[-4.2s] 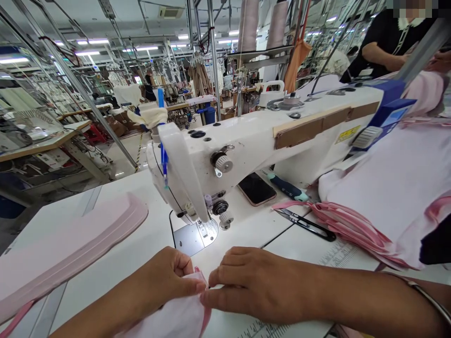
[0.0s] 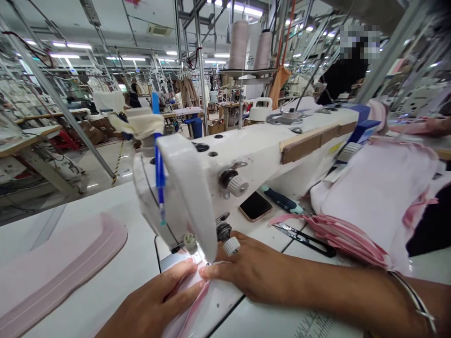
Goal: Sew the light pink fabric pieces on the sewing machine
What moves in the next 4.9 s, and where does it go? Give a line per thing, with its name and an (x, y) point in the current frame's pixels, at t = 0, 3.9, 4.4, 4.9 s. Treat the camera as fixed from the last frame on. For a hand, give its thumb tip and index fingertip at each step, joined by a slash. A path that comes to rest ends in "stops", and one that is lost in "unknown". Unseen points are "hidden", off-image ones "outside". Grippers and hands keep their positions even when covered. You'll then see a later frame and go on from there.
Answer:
light pink fabric piece with darker pink trim: (187, 302) (175, 299) (194, 286) (188, 290)
right hand: (224, 275)/(200, 276) (226, 290)/(213, 295) (226, 293)/(212, 296) (225, 286)/(205, 290)

